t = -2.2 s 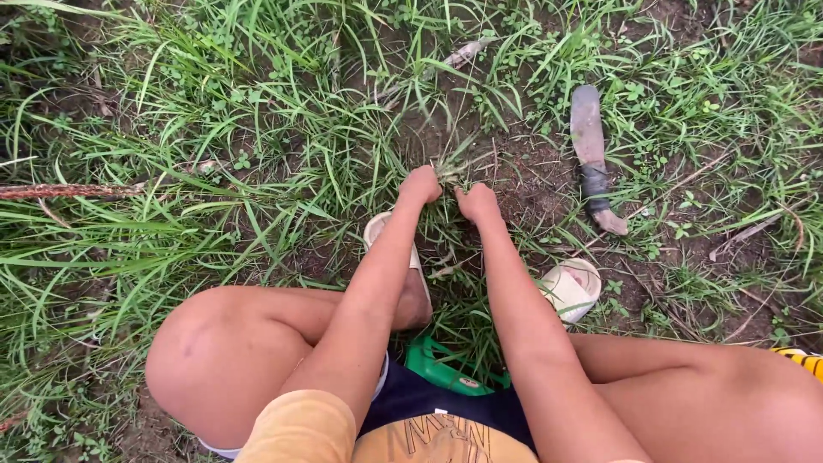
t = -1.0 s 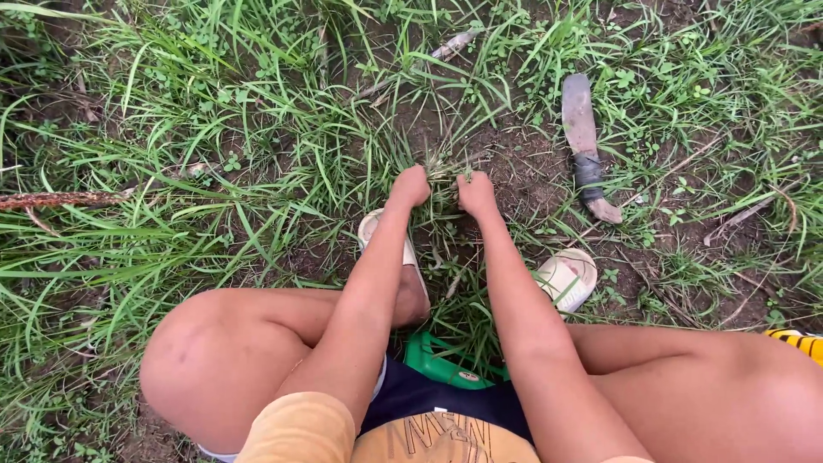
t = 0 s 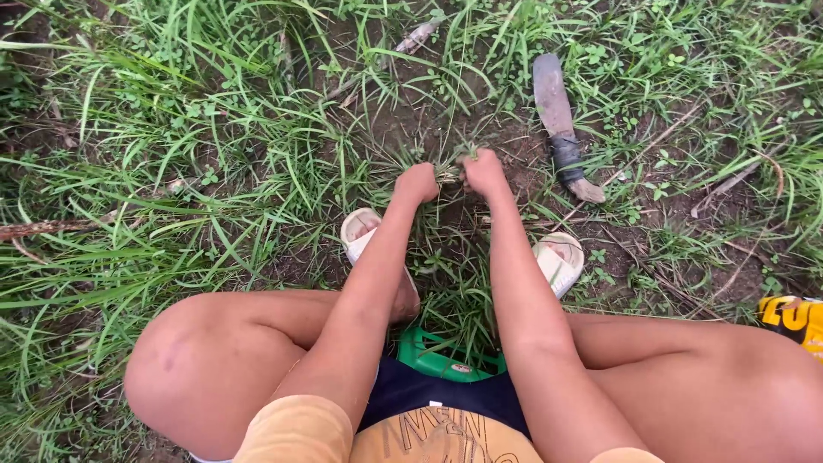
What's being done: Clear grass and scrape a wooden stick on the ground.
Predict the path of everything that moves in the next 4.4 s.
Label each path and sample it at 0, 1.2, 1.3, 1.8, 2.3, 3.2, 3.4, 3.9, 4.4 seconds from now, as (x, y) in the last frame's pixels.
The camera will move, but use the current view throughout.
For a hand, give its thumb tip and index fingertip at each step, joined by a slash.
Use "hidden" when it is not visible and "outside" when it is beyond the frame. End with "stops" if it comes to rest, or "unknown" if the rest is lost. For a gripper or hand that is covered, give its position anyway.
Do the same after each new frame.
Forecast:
large clump of grass with roots: (446, 174) (440, 182) (440, 188) (438, 190) (441, 162) (493, 174) (484, 167) (502, 178) (498, 165)
left hand: (428, 185)/(426, 182) (423, 196)/(422, 191) (423, 199)/(422, 195) (424, 207)/(425, 205) (449, 170)/(446, 170) (483, 187)/(476, 184) (477, 177)/(473, 178) (493, 189)/(491, 183) (486, 179)/(482, 173)
right hand: (465, 158)/(461, 161) (441, 185)/(446, 187) (439, 195)/(444, 192) (438, 194)/(446, 195) (441, 186)/(439, 192) (504, 191)/(507, 195) (526, 161)/(532, 166) (515, 190)/(520, 199) (529, 132)/(538, 134)

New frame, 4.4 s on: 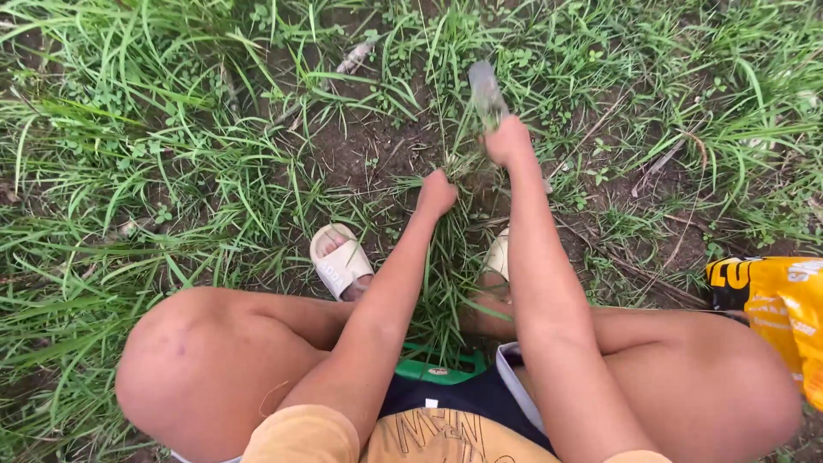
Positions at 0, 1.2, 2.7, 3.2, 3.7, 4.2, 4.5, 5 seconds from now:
large clump of grass with roots: (459, 167) (453, 124) (409, 107) (415, 94) (379, 102) (394, 126) (375, 109) (400, 132)
left hand: (449, 182)/(444, 177) (451, 122)/(440, 118) (389, 87)/(388, 89) (402, 109)/(400, 111) (353, 111)/(348, 104) (377, 142)/(377, 137) (346, 115)/(340, 110) (381, 153)/(381, 154)
right hand: (485, 133)/(494, 134) (469, 108)/(471, 121) (427, 97)/(431, 112) (433, 103)/(434, 113) (401, 110)/(404, 124) (399, 138)/(404, 144) (392, 138)/(400, 143) (405, 139)/(409, 136)

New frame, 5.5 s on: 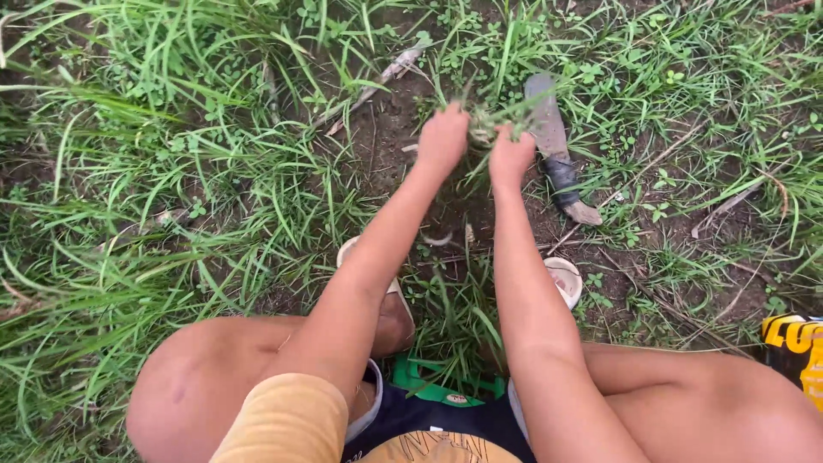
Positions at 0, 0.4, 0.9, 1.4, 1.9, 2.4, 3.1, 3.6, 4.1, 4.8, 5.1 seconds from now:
machete with black-wrapped handle: (554, 149) (554, 149) (554, 149) (554, 149) (554, 149) (554, 149) (554, 149) (554, 149) (554, 149) (564, 168) (565, 165)
large clump of grass with roots: (480, 126) (466, 93) (467, 97) (489, 86) (493, 88) (493, 95) (480, 97) (534, 106) (699, 117) (659, 125) (659, 125)
left hand: (457, 125)/(461, 123) (440, 86)/(438, 81) (449, 115)/(446, 112) (464, 90)/(490, 44) (470, 100)/(494, 59) (483, 112)/(493, 83) (455, 110)/(468, 105) (518, 120)/(540, 127) (490, 135)/(493, 136) (504, 159)/(516, 129) (496, 129)/(492, 132)
right hand: (506, 125)/(503, 131) (474, 100)/(478, 99) (472, 93)/(481, 76) (509, 84)/(512, 82) (510, 86)/(511, 89) (479, 109)/(485, 114) (477, 111)/(476, 118) (513, 130)/(531, 105) (661, 140)/(708, 122) (561, 155)/(571, 144) (547, 177)/(575, 149)

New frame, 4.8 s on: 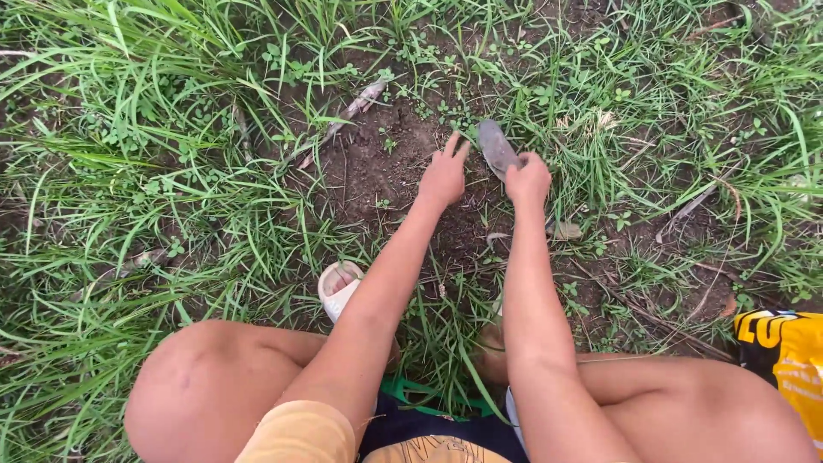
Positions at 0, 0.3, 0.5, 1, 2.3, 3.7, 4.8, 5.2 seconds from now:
machete with black-wrapped handle: (518, 176) (521, 176) (516, 177) (539, 124) (461, 179) (427, 205) (421, 174) (417, 179)
grey wooden stick: (336, 125) (336, 125) (336, 125) (336, 125) (336, 125) (359, 141) (328, 98) (268, 57)
left hand: (458, 172)/(466, 144) (450, 146)/(447, 148) (455, 147)/(453, 153) (476, 164)/(474, 164) (365, 124)/(365, 130) (349, 140)/(335, 137) (300, 88)/(300, 97) (200, 93)/(208, 75)
right hand: (512, 164)/(522, 154) (503, 186)/(526, 158) (503, 186)/(522, 157) (535, 111)/(522, 124) (445, 157)/(444, 174) (419, 188)/(421, 199) (408, 159)/(406, 178) (402, 169)/(405, 181)

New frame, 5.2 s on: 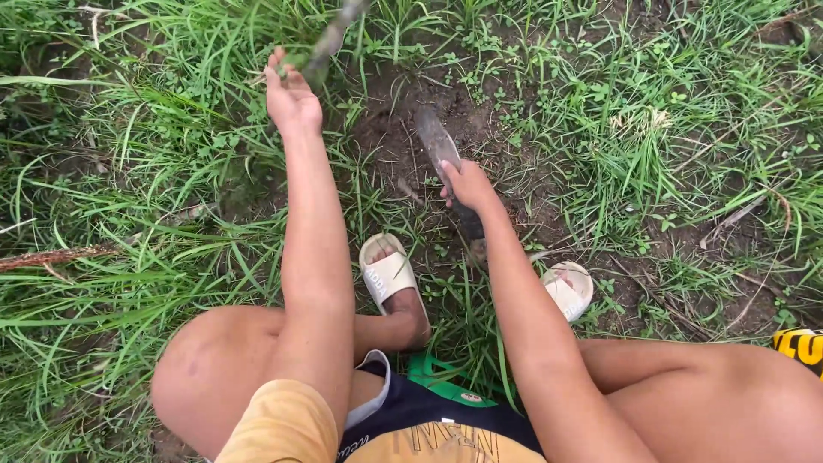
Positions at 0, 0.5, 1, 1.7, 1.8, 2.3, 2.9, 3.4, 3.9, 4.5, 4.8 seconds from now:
machete with black-wrapped handle: (450, 177) (445, 184) (437, 187) (437, 193) (436, 194) (426, 192) (424, 215) (422, 208) (437, 206) (470, 205) (475, 213)
grey wooden stick: (328, 42) (398, 114) (365, 80) stops
small tuft of grass: hidden hidden (376, 120) (364, 121) (366, 129) (345, 131) (360, 145) (377, 175) (402, 196) (443, 172) (433, 219)
left hand: (262, 70)/(271, 54) (377, 157)/(378, 147) (372, 124)/(356, 120) (366, 113)/(364, 121) (358, 130)/(353, 123) (338, 132)/(338, 139) (354, 152)/(349, 150) (368, 187)/(367, 184) (392, 201)/(391, 200) (430, 188)/(426, 186) (420, 228)/(419, 227)
right hand: (443, 161)/(443, 174) (433, 167)/(435, 178) (424, 170)/(426, 180) (427, 179)/(428, 185) (427, 180)/(429, 186) (416, 179)/(422, 188) (416, 206)/(425, 215) (413, 195)/(417, 204) (428, 196)/(431, 206) (458, 191)/(462, 207) (466, 200)/(472, 216)

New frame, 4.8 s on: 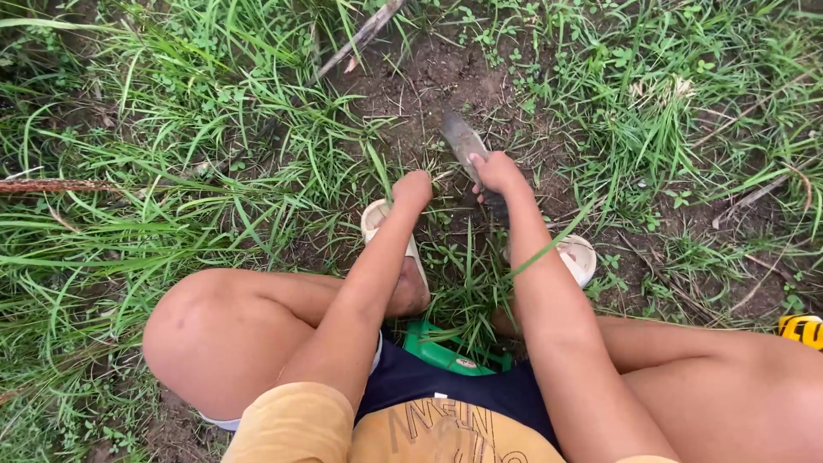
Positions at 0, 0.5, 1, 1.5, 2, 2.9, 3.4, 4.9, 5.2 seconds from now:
machete with black-wrapped handle: (480, 171) (473, 161) (487, 124) (462, 125) (450, 110) (452, 99) (430, 87) (488, 102) (502, 102)
small tuft of grass: (437, 180) (418, 84) (442, 104) (421, 40) (429, 45) (419, 21) (413, 19) (444, 32) (482, 59)
left hand: (423, 189)/(422, 187) (425, 97)/(422, 105) (444, 108)/(437, 109) (403, 41)/(401, 28) (409, 50)/(408, 47) (397, 14)/(398, 13) (405, 20)/(395, 10) (416, 25)/(415, 21) (456, 68)/(455, 69)
right hand: (471, 156)/(476, 175) (464, 154)/(472, 170) (485, 107)/(486, 110) (459, 97)/(454, 102) (440, 90)/(451, 91) (443, 67)/(440, 79) (419, 54)/(429, 56) (484, 75)/(482, 87) (501, 76)/(495, 88)

